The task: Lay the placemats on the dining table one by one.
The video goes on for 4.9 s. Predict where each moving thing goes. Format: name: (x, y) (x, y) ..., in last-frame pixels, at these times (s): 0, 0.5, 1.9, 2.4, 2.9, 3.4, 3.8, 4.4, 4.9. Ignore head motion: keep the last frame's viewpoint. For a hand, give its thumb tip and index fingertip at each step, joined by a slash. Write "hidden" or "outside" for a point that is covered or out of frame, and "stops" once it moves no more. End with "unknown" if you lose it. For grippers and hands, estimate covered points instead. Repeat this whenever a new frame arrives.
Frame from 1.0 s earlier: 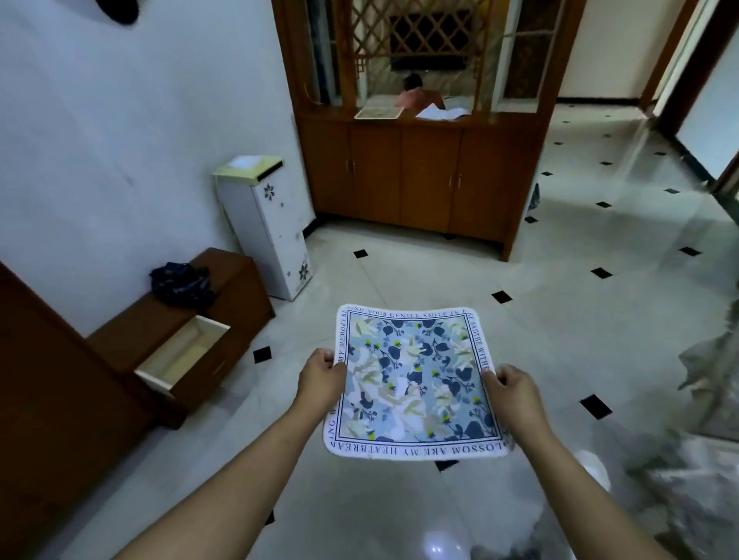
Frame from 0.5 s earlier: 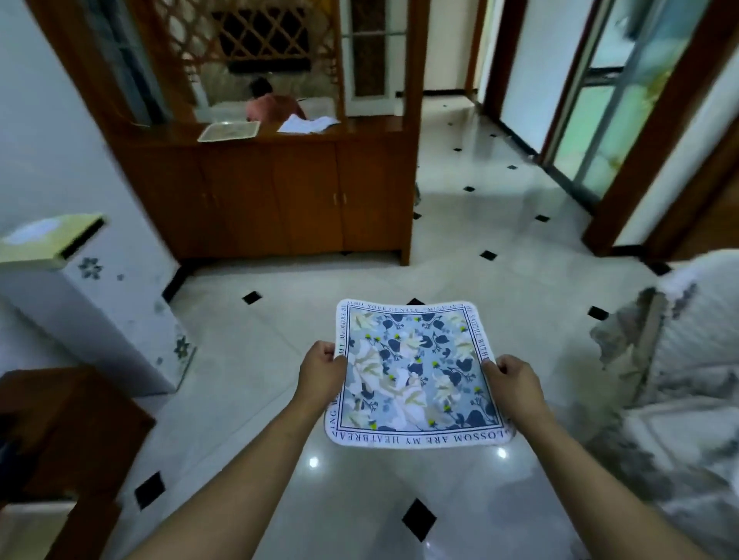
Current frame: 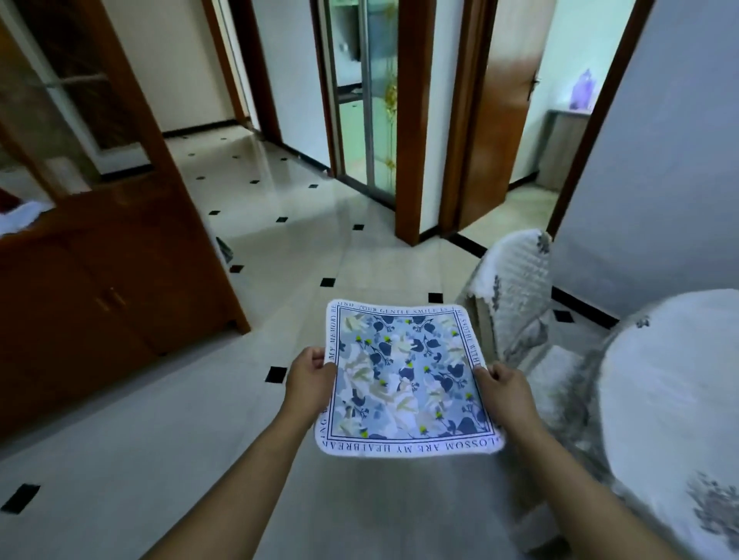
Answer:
blue floral placemat: (406, 375) (488, 296) (607, 294) (684, 348) (684, 392) (686, 392) (687, 396) (668, 407) (680, 396)
left hand: (333, 364)/(335, 357) (435, 258)/(441, 252) (601, 232)/(605, 234) (689, 277)/(692, 276) (697, 320)/(699, 322) (678, 328)/(697, 333) (674, 325)/(698, 337) outside (707, 328)/(732, 339)
right hand: (478, 369)/(485, 391) (545, 302)/(542, 316) (601, 283)/(586, 278) (674, 338)/(654, 336) (679, 377)/(659, 377) (678, 349)/(677, 352) (664, 354)/(684, 377) outside (684, 364)/(703, 396)

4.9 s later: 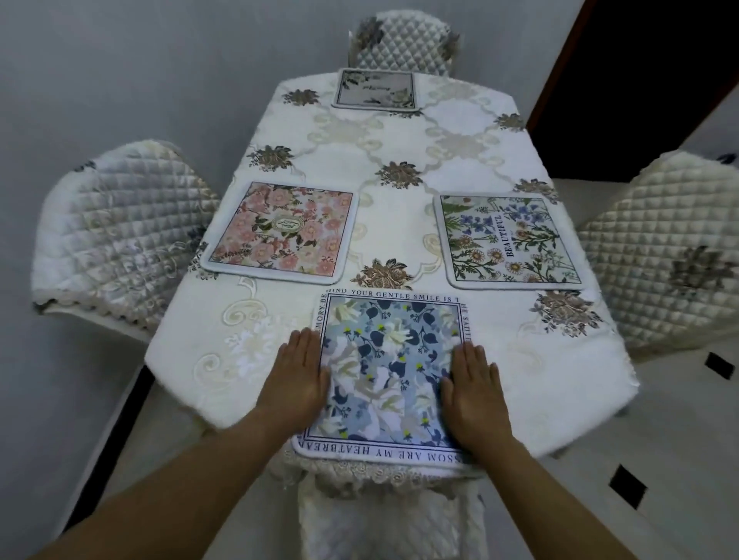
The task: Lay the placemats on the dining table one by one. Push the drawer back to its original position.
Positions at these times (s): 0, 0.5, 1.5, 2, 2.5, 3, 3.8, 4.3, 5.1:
blue floral placemat: (389, 372) (412, 355) (412, 355) hidden hidden hidden hidden hidden hidden
left hand: (324, 367)/(311, 340) (369, 424)/(367, 377) unknown
right hand: (448, 375)/(460, 348) (552, 511)/(565, 504) unknown

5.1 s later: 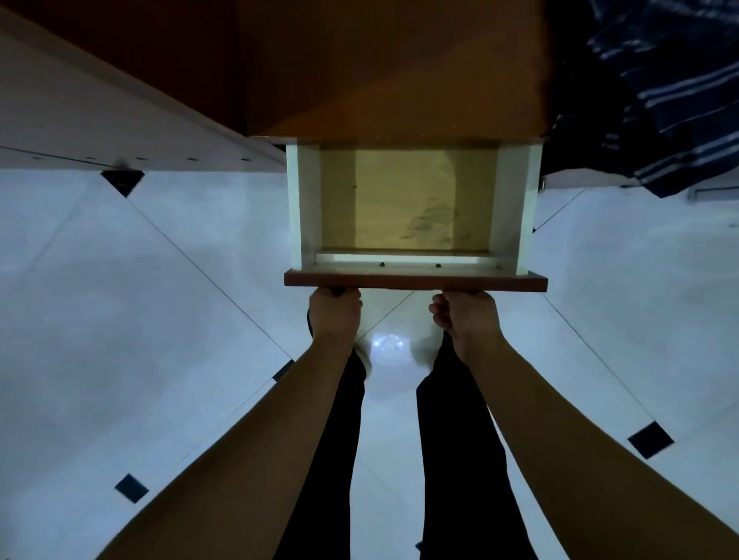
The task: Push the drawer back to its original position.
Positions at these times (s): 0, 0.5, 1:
wooden drawer with cream interior: (413, 214) (411, 156) (414, 153)
left hand: (352, 295)/(359, 297) (351, 173)/(349, 184) (357, 160)/(362, 161)
right hand: (446, 296)/(440, 293) (451, 179)/(441, 182) (457, 178)/(450, 181)

